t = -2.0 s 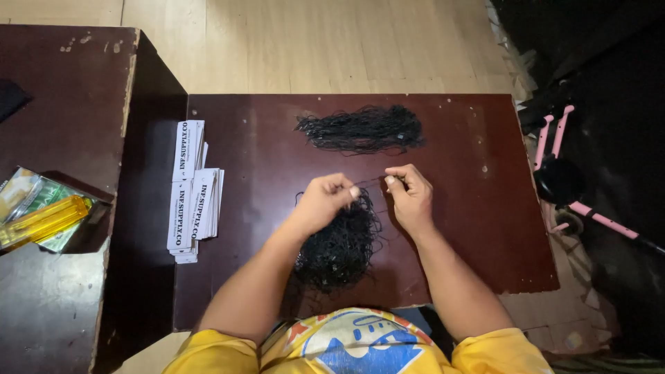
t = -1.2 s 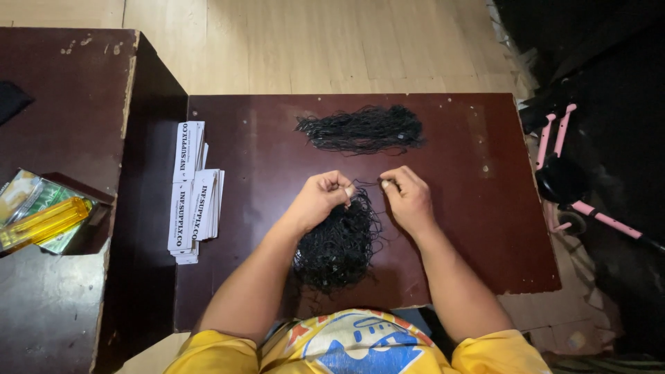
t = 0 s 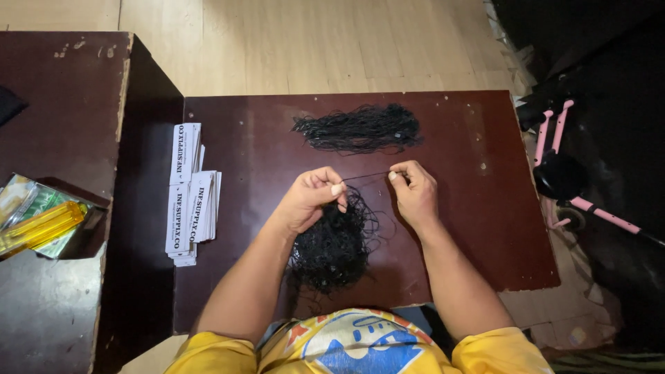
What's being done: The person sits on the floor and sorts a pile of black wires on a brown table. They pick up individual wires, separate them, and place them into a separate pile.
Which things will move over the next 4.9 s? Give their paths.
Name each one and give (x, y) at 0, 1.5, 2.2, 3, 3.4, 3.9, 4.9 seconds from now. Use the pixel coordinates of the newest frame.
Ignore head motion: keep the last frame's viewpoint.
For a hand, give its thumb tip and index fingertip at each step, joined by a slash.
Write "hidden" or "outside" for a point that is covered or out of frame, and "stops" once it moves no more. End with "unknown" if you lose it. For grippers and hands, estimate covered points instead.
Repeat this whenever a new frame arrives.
thin black wire: (367, 176) (367, 166) (360, 168) stops
left hand: (344, 188)/(344, 186) (332, 174)/(330, 174) (315, 170)/(307, 171) (313, 173)/(311, 172) (311, 173)/(311, 172) (311, 174)/(311, 171) (312, 180)/(314, 176)
right hand: (393, 174)/(392, 171) (410, 166)/(411, 162) (403, 171)/(406, 167) (397, 168)/(403, 150) (396, 167)/(408, 148) (389, 167)/(400, 147) (414, 176)/(405, 172)

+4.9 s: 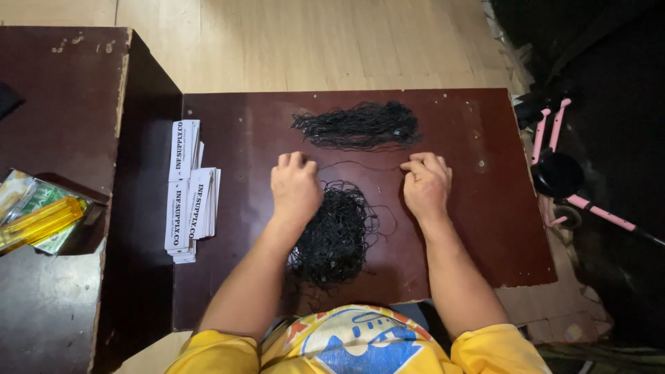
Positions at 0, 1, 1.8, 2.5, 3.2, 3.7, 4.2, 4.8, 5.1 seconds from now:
left hand: (312, 178)/(313, 174) (334, 178)/(315, 150) (344, 182)/(336, 178) (361, 196)/(353, 198) (361, 203)/(356, 198) (356, 199)/(360, 196) (364, 207)/(364, 201) (353, 187)/(344, 191) (362, 193)/(357, 165)
right hand: (413, 174)/(404, 170) (397, 169)/(408, 151) (397, 170)/(406, 152) (365, 196)/(362, 193) (366, 194)/(364, 191) (373, 189)/(371, 187) (377, 185)/(374, 179) (377, 185)/(375, 178) (368, 194)/(367, 190)

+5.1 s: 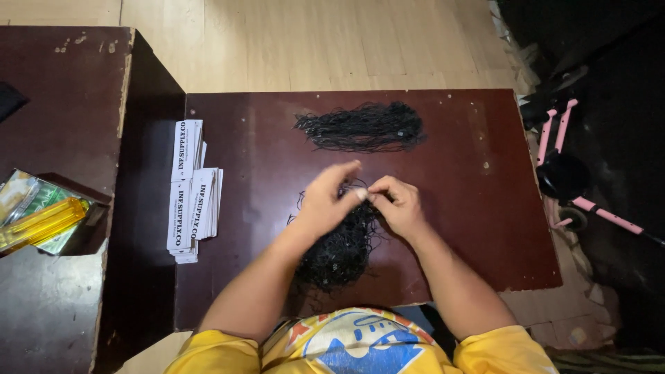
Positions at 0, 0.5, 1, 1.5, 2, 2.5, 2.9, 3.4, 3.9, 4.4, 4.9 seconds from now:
thin black wire: (368, 191) (369, 186) (375, 180) (373, 170) (369, 175) (365, 168) (363, 164) (364, 164) (363, 153) (363, 148) hidden
left hand: (365, 194)/(360, 166) (357, 193)/(359, 191) (357, 198)/(356, 198) (345, 179)/(342, 184) (331, 187)/(330, 189) (320, 170)/(311, 172) (315, 169)/(310, 168) (313, 174)/(316, 169) (324, 176)/(316, 154) (336, 174)/(316, 148) (336, 173)/(316, 147)
right hand: (371, 194)/(370, 190) (383, 179)/(385, 176) (401, 170)/(398, 164) (412, 165)/(409, 160) (408, 166)/(407, 162) (416, 163)/(417, 159) (410, 167)/(409, 163) (424, 171)/(411, 164) (411, 169)/(412, 158) (397, 170)/(412, 146) (396, 169)/(412, 146)

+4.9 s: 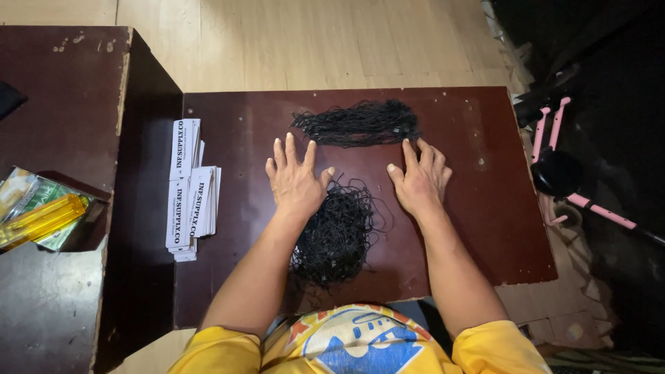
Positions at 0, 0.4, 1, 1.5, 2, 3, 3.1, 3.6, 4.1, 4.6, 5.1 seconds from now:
left hand: (332, 171)/(312, 145) (332, 171)/(310, 144) (330, 167)/(319, 146) (346, 186)/(341, 179) (347, 184)/(341, 180) (346, 183)/(342, 178) (345, 183)/(341, 178) (345, 182)/(341, 177) (342, 173)/(345, 169) (371, 209)/(367, 166) (362, 199)/(363, 197)
right hand: (391, 167)/(407, 143) (390, 169)/(390, 150) (357, 203)/(362, 193) (369, 189)/(366, 183) (369, 189)/(361, 185) (361, 201)/(360, 194) (361, 196)/(361, 193) (372, 186)/(368, 179) (380, 179)/(372, 178) (367, 192)/(364, 190) (377, 184)/(372, 179)

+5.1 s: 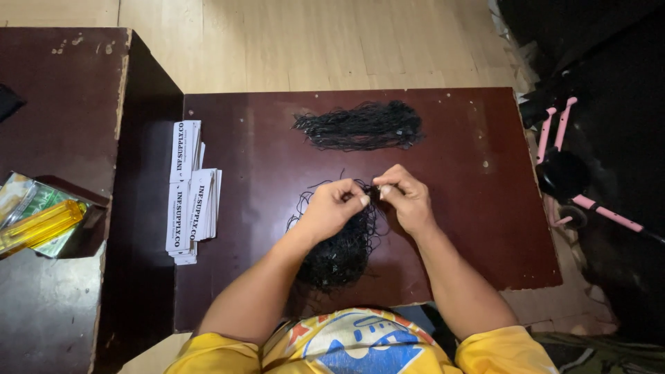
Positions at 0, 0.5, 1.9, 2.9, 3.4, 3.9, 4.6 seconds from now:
thin black wire: (374, 193) (372, 187) (361, 164) (354, 164) (355, 164) (355, 164) (361, 158)
left hand: (365, 202)/(366, 200) (362, 203)/(361, 204) (316, 163)/(313, 164) (300, 162)/(303, 161) (309, 176)/(309, 173) (312, 176)/(310, 165) (319, 179)/(315, 158)
right hand: (380, 187)/(375, 182) (383, 182)/(386, 177) (408, 165)/(410, 161) (421, 166)/(415, 159) (429, 168)/(419, 163) (426, 167)/(429, 163) (416, 172)/(408, 158)

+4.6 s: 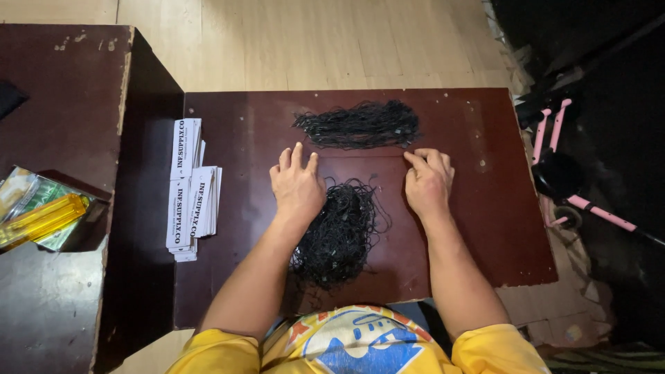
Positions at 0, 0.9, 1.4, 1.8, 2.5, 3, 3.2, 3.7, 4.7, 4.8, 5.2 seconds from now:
left hand: (318, 177)/(314, 157) (328, 177)/(315, 152) (328, 177)/(315, 152) (330, 177)/(315, 151) (333, 176)/(315, 148) (347, 195)/(341, 188) (344, 190)/(337, 190) (345, 189)/(338, 187) stops
right hand: (414, 171)/(406, 158) (397, 168)/(409, 147) (397, 169)/(398, 159) (396, 170)/(404, 152) (395, 169)/(406, 147) (366, 193)/(365, 186) (366, 192)/(366, 188) (372, 184)/(374, 184) (370, 197)/(371, 193) (375, 196)/(373, 193) (370, 193)/(373, 192)

